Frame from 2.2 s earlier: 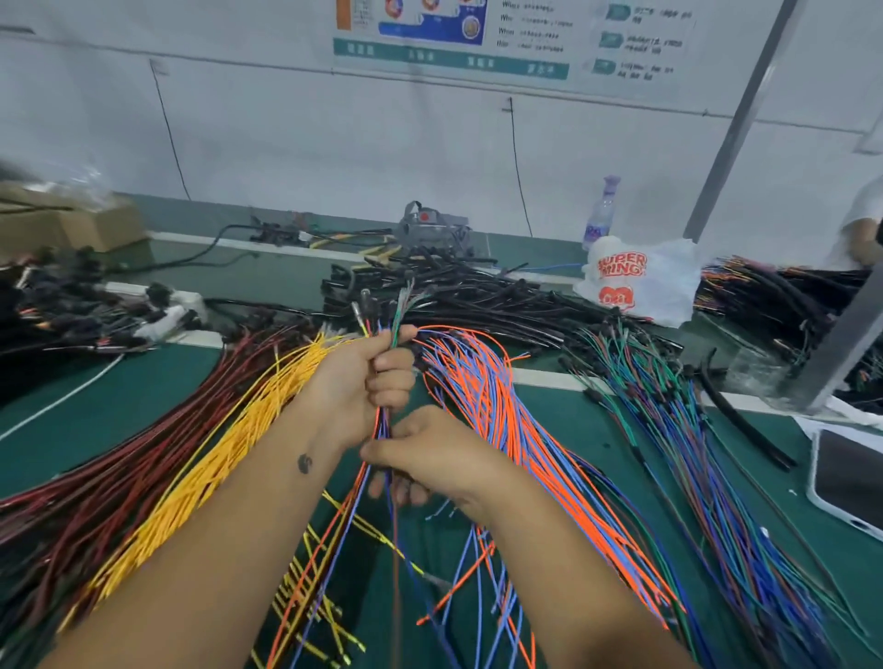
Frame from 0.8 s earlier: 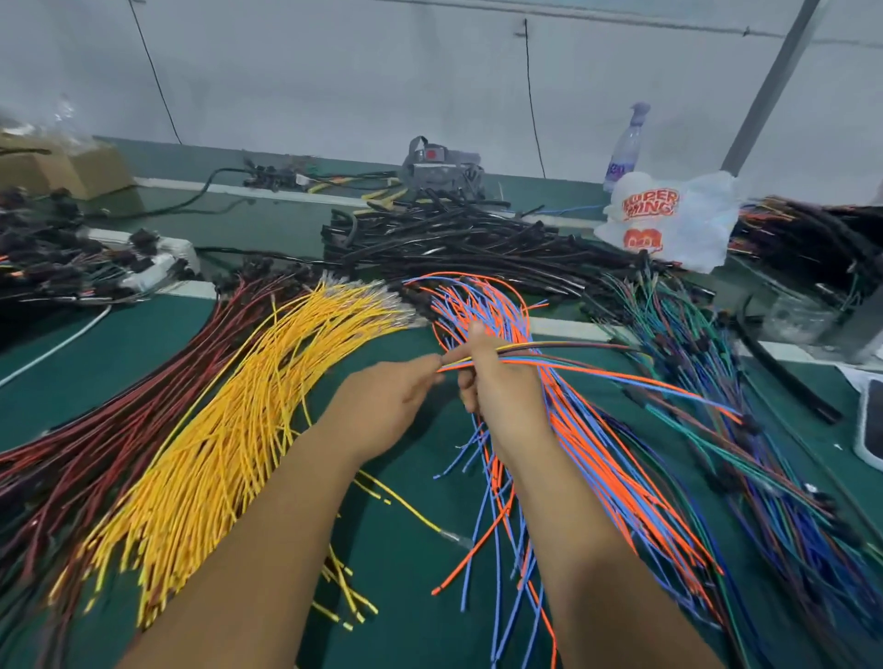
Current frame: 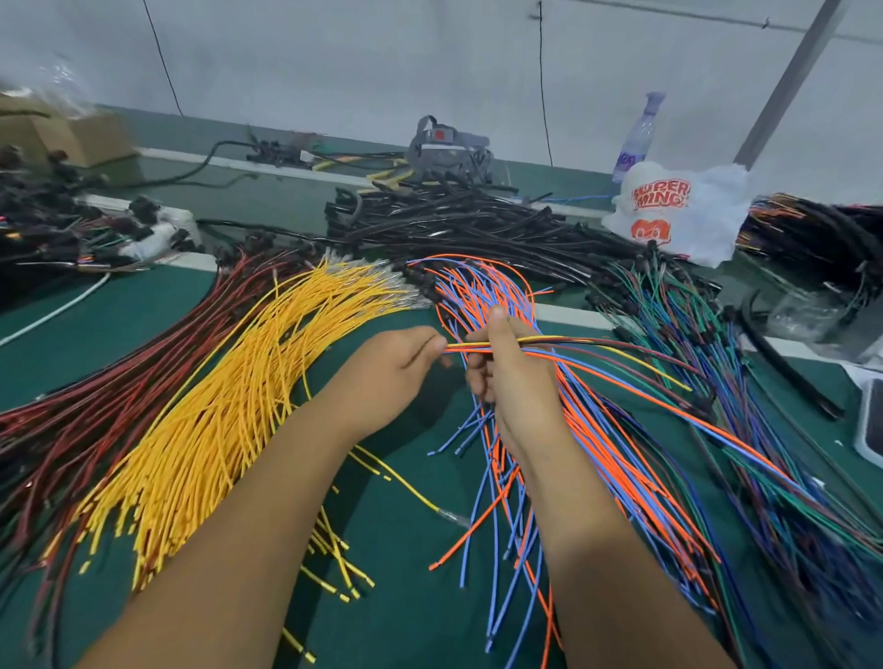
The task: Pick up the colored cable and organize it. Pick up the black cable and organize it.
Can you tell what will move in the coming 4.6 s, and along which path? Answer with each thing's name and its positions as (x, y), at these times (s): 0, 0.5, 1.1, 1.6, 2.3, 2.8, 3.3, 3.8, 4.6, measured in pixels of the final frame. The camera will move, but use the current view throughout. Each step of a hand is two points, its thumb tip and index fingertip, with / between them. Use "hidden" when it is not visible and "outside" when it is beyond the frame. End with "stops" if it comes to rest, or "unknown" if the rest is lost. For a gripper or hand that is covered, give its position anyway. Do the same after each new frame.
multicolored wire bundle: (607, 361) (587, 382) (582, 379) (588, 396) (597, 398) (598, 405) (591, 388) (598, 399) (600, 394)
black cable sleeve: hidden hidden hidden hidden hidden (356, 262) (324, 289) (332, 273) (346, 219)
left hand: (442, 337)/(442, 366) (329, 284)/(367, 288) (376, 281)/(411, 285) (421, 244)/(441, 236) (414, 216)/(413, 222) (379, 311)/(402, 296) (397, 286)/(411, 292) (391, 289)/(400, 308) (443, 317)/(393, 325)
right hand: (492, 310)/(469, 340) (443, 330)/(442, 346) (452, 324)/(450, 333) (473, 334)/(475, 348) (475, 323)/(475, 334) (472, 325)/(471, 338) (458, 320)/(455, 325) (468, 316)/(466, 317) (452, 323)/(451, 327)

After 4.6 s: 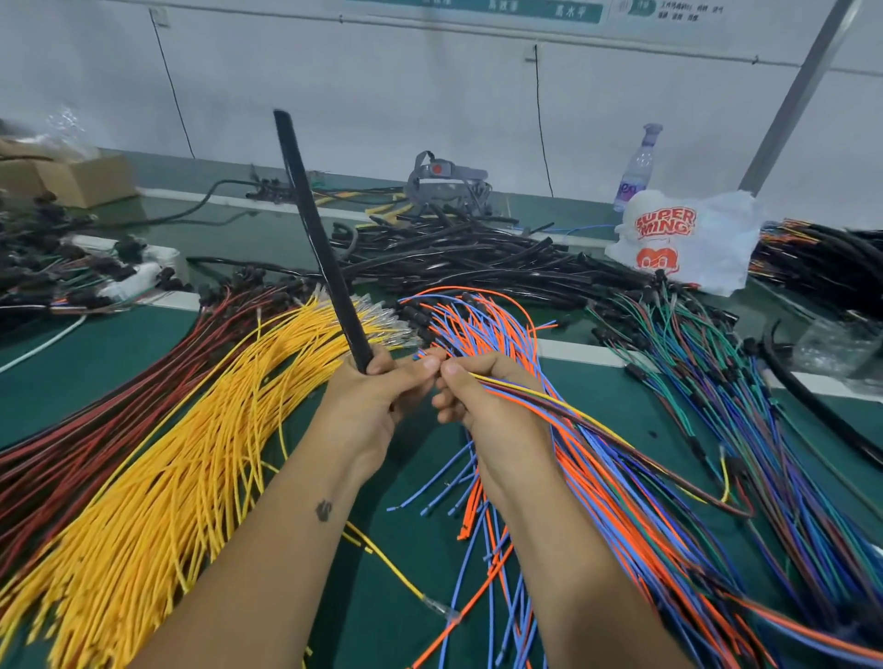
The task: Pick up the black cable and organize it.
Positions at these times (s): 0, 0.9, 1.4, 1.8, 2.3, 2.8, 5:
multicolored wire bundle: (614, 448) (622, 458) (612, 449) (612, 446) (608, 440) (605, 426) hidden
black cable sleeve: (324, 255) (340, 339) (294, 346) (263, 348) (261, 308) (277, 336) (281, 365)
left hand: (433, 360)/(376, 370) (403, 341)/(404, 344) (406, 341)/(407, 339) (418, 359)/(408, 336) (421, 374)/(411, 349) (426, 367)/(413, 340) (425, 365)/(415, 354)
right hand: (444, 366)/(442, 371) (456, 362)/(450, 364) (454, 363)/(453, 366) (452, 365)/(450, 366) (452, 360)/(444, 371) (503, 339)/(470, 369) unknown

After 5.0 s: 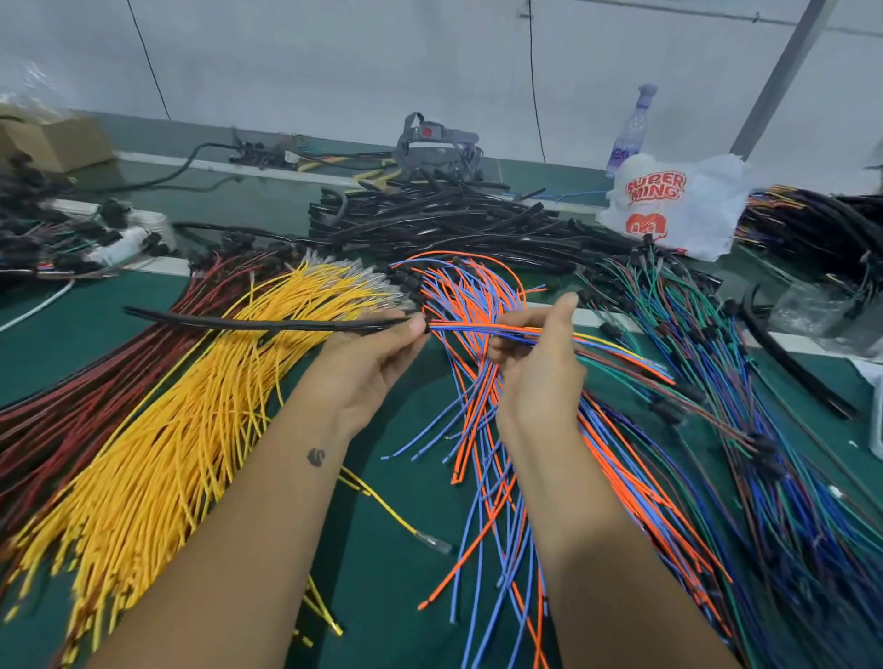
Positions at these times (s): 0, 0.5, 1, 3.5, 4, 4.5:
multicolored wire bundle: hidden (481, 338) (462, 326) (458, 321) (466, 374) (454, 345)
black cable sleeve: (276, 324) (320, 321) (277, 321) (277, 371) (257, 413) (261, 422)
left hand: (417, 324)/(407, 313) (462, 343)/(454, 325) (439, 331)/(427, 315) (456, 329)/(449, 322) (464, 376)/(421, 391) (464, 353)/(439, 376)

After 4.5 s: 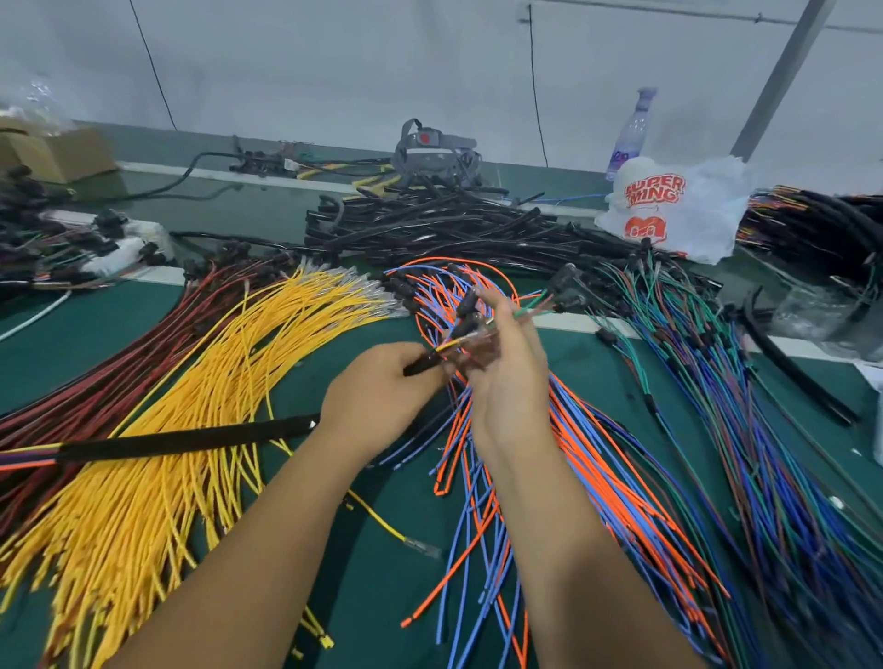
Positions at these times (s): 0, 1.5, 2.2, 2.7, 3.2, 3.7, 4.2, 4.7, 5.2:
multicolored wire bundle: (444, 353) (428, 335) (428, 338) (422, 350) (435, 342) (434, 356) (433, 354) (418, 340) (413, 338)
black cable sleeve: (248, 433) (237, 445) (236, 440) (209, 437) (236, 411) (224, 436) (224, 438) stops
left hand: (454, 361)/(429, 385) (435, 343)/(445, 312) (430, 342)/(434, 341) (400, 352)/(369, 376) (434, 350)/(422, 335) (438, 360)/(420, 354) (437, 365)/(432, 348) (422, 348)/(410, 350) (414, 347)/(413, 345)
right hand: (494, 306)/(480, 297) (485, 304)/(477, 310) (477, 326)/(473, 314) (467, 328)/(463, 324) (482, 314)/(481, 302) (446, 334)/(448, 322) (456, 334)/(450, 315) (453, 339)/(445, 329) (466, 324)/(466, 314)

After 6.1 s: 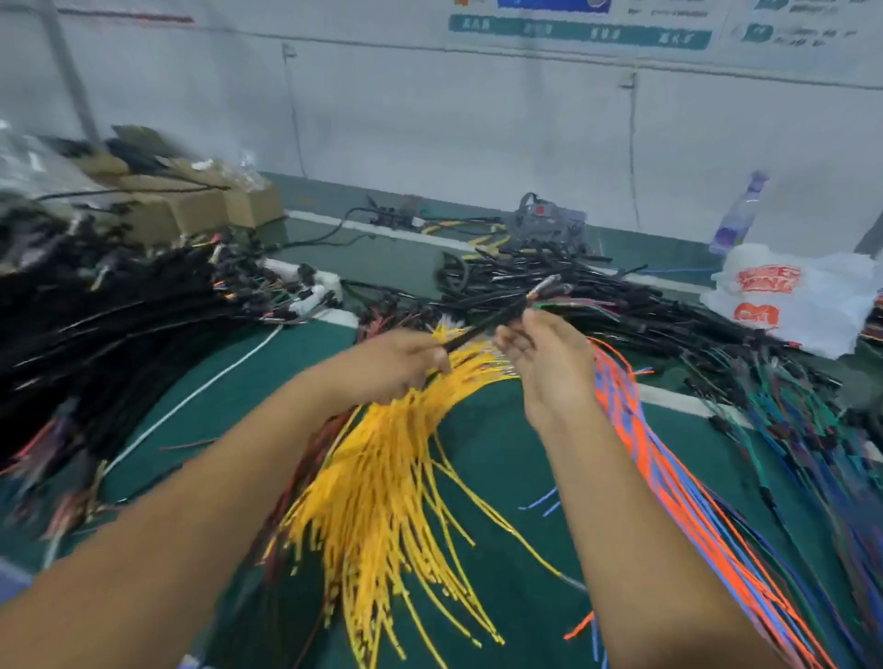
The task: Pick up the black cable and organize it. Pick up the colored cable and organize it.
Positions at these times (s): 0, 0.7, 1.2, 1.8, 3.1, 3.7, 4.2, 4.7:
multicolored wire bundle: (462, 338) (63, 336) hidden hidden hidden hidden hidden hidden
black cable sleeve: (414, 363) (63, 336) hidden hidden hidden hidden hidden hidden
multicolored wire bundle with connectors: hidden hidden hidden (369, 419) (562, 523) (554, 514) (524, 501) (523, 489)
left hand: (446, 351)/(447, 377) (311, 351)/(311, 351) (312, 339)/(315, 349) (504, 421)/(506, 384) (406, 358)/(402, 362) (546, 396)/(548, 433) (501, 383)/(521, 393) (514, 376)/(533, 403)
right hand: (523, 310)/(520, 315) (430, 400)/(419, 407) (449, 410)/(430, 413) (545, 389)/(528, 384) (552, 409)/(533, 418) (582, 404)/(576, 410) (563, 406)/(547, 432) (564, 398)/(564, 383)

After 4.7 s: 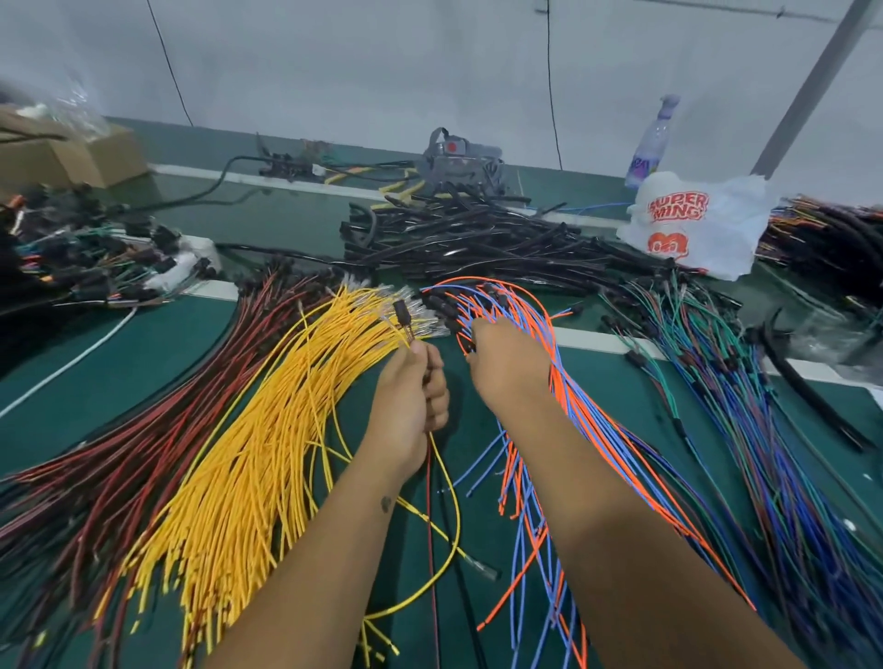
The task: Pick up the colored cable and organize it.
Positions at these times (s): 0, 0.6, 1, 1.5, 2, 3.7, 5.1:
multicolored wire bundle with connectors: (433, 462) (437, 474) (435, 467) (438, 456) (439, 455) (492, 366) (473, 443)
left hand: (414, 337)/(437, 366) (428, 345)/(450, 369) (428, 345)/(447, 371) (414, 340)/(443, 339) (416, 344)/(440, 321) (527, 236)/(543, 254) (465, 314)/(502, 312)
right hand: (479, 353)/(478, 336) (491, 348)/(479, 340) (463, 326)/(469, 322) (444, 329)/(457, 334) (418, 331)/(414, 327) (644, 401)/(686, 400) (479, 370)/(490, 375)

